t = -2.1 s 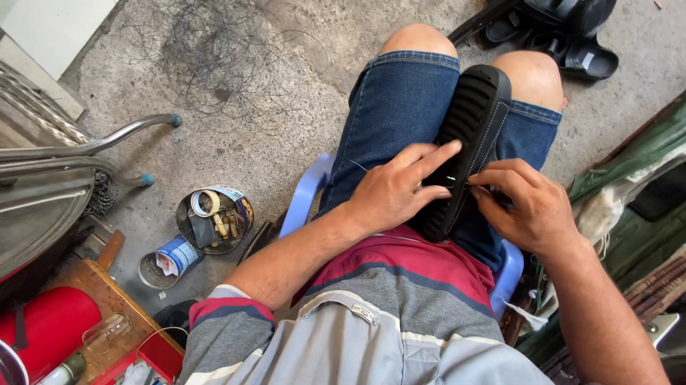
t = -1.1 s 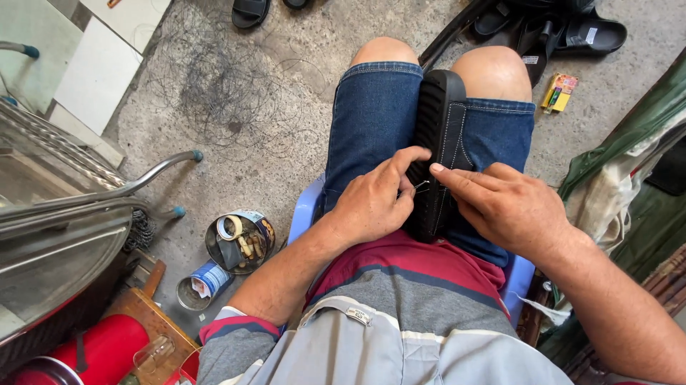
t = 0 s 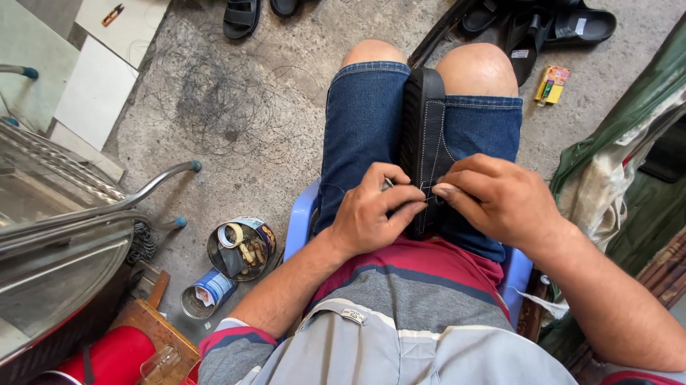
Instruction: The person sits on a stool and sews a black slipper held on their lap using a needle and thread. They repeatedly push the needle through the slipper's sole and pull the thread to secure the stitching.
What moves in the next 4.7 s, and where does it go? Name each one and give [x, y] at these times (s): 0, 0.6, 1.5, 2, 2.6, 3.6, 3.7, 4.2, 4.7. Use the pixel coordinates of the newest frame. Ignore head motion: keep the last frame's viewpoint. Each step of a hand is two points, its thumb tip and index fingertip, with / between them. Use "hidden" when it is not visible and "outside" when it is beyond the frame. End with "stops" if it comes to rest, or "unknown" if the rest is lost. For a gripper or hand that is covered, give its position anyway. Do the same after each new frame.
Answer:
thin sewing thread: [429, 196] [446, 194] [403, 181] [438, 192] [392, 179] [414, 182] [414, 183] [409, 184] [415, 183]
left hand: [418, 204]/[419, 196] [419, 209]/[420, 196] [331, 207]/[365, 211] [403, 189]/[414, 162] [353, 153]/[344, 131] [420, 200]/[414, 138] [422, 203]/[419, 139] [421, 204]/[416, 141] [426, 201]/[412, 140]
right hand: [444, 187]/[444, 188] [665, 71]/[659, 123] [444, 167]/[438, 164] [439, 166]/[435, 162] [464, 191]/[434, 173] [458, 194]/[437, 168] [455, 195]/[437, 169] [453, 184]/[432, 180] [459, 183]/[450, 178]

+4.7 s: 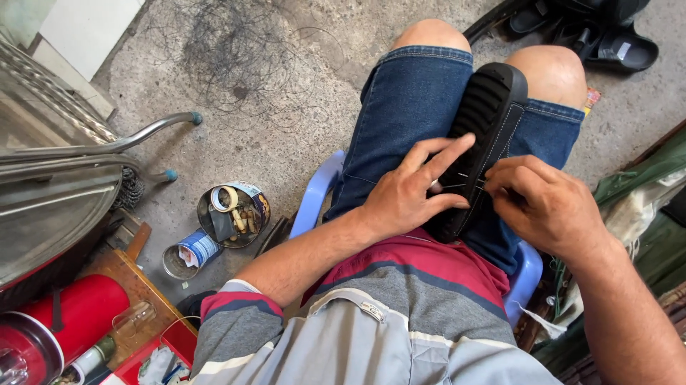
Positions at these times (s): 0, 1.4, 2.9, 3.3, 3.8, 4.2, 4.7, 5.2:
thin sewing thread: [456, 186] hidden [472, 191] [498, 183] [476, 191] [446, 176] [451, 177] [446, 171]
left hand: [461, 206]/[465, 140] [443, 185]/[492, 149] [455, 205]/[463, 199] [433, 210]/[461, 195] [437, 194]/[440, 190] [449, 203]/[461, 160] [436, 179]/[455, 151] [427, 169]/[424, 166]
right hand: [500, 193]/[493, 187] [505, 205]/[481, 167] [482, 196]/[490, 188] outside [487, 177]/[489, 165] [487, 181]/[485, 169] [486, 191]/[479, 181] [509, 190]/[482, 169]

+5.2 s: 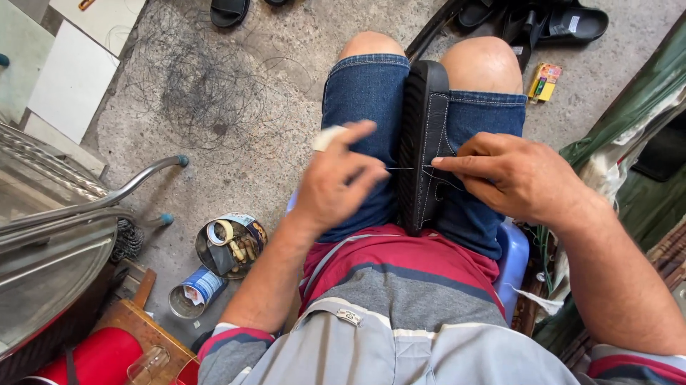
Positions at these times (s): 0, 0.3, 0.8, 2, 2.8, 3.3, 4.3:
thin sewing thread: [400, 169] hidden hidden [409, 177] [412, 164] [418, 167] [431, 173]
left hand: [381, 171]/[379, 168] [418, 194]/[412, 139] [418, 193]/[415, 139] [426, 197]/[416, 132] [401, 176]/[401, 155] [399, 173]/[433, 134] [423, 170]/[426, 162]
right hand: [463, 177]/[433, 161] [467, 175]/[434, 159] [466, 176]/[433, 159] [451, 174]/[441, 170] [443, 176]/[433, 154] [469, 189]/[438, 140] [436, 187]/[429, 179]

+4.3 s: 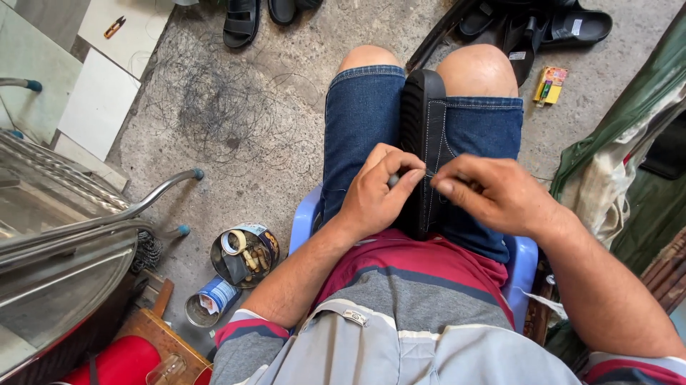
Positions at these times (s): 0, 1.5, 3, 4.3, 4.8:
hooked sewing needle (awl): [435, 175] hidden hidden hidden [424, 162]
thin sewing thread: [429, 175] [398, 187] [411, 169] [412, 174] [397, 183]
left hand: [420, 172]/[423, 165] [385, 209]/[407, 212] [415, 186]/[412, 135] [428, 189]/[426, 135] [370, 205]/[372, 205]
right hand: [433, 188]/[427, 181] [445, 159]/[444, 148] [466, 171]/[434, 156] [448, 169]/[435, 164] [445, 167]/[429, 155]

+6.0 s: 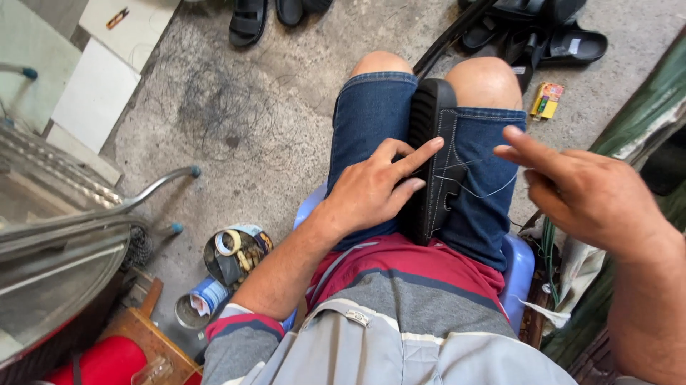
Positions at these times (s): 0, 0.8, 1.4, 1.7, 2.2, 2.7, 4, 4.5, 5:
hooked sewing needle (awl): [437, 167] [447, 165] [452, 172] [455, 175] [451, 170] [447, 164] hidden [427, 166] [437, 162]
thin sewing thread: [480, 194] [434, 179] [433, 181] [434, 186] [421, 180] [408, 175] [349, 189] [343, 189] [404, 180]
left hand: [419, 185]/[438, 140] [423, 190]/[426, 183] [409, 189]/[416, 183] [400, 186]/[405, 165] [414, 196]/[411, 152] [382, 179]/[394, 163] [427, 193]/[424, 173] [428, 194]/[423, 174] [373, 192]/[379, 188]
right hand: [533, 178]/[509, 131] [454, 180]/[453, 144] [628, 92]/[661, 78] [456, 176]/[455, 169] [442, 166]/[444, 156] [447, 190]/[446, 157] [456, 171]/[438, 161] [448, 168]/[435, 165] [452, 169]/[447, 159]

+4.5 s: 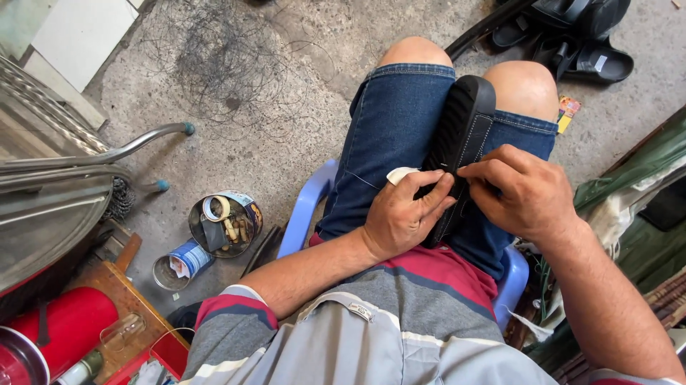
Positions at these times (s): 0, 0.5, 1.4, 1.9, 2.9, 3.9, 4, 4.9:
black slipper with white stitching: [458, 156] [456, 161] [465, 165] [466, 165] [466, 164] [465, 167] [464, 166] [472, 168]
hooked sewing needle (awl): [454, 169] [468, 168] [472, 172] [555, 182] [475, 174] [486, 173] [488, 167] hidden
thin sewing thread: [362, 180] [427, 180] [474, 191] [505, 198] [466, 184] [447, 172] [482, 176] [537, 179]
left hand: [450, 199]/[453, 178] [392, 186]/[397, 183] [435, 181]/[476, 127] [439, 177]/[483, 146] [454, 195]/[463, 190] [425, 186]/[433, 186] [434, 230]/[449, 244] [433, 175]/[456, 148]
right hand: [476, 175]/[463, 169] [482, 178]/[480, 167] [489, 183]/[482, 140] [563, 199]/[558, 141] [479, 187]/[484, 180] [495, 170]/[499, 162] [493, 167]/[494, 155] [659, 149]/[654, 145]

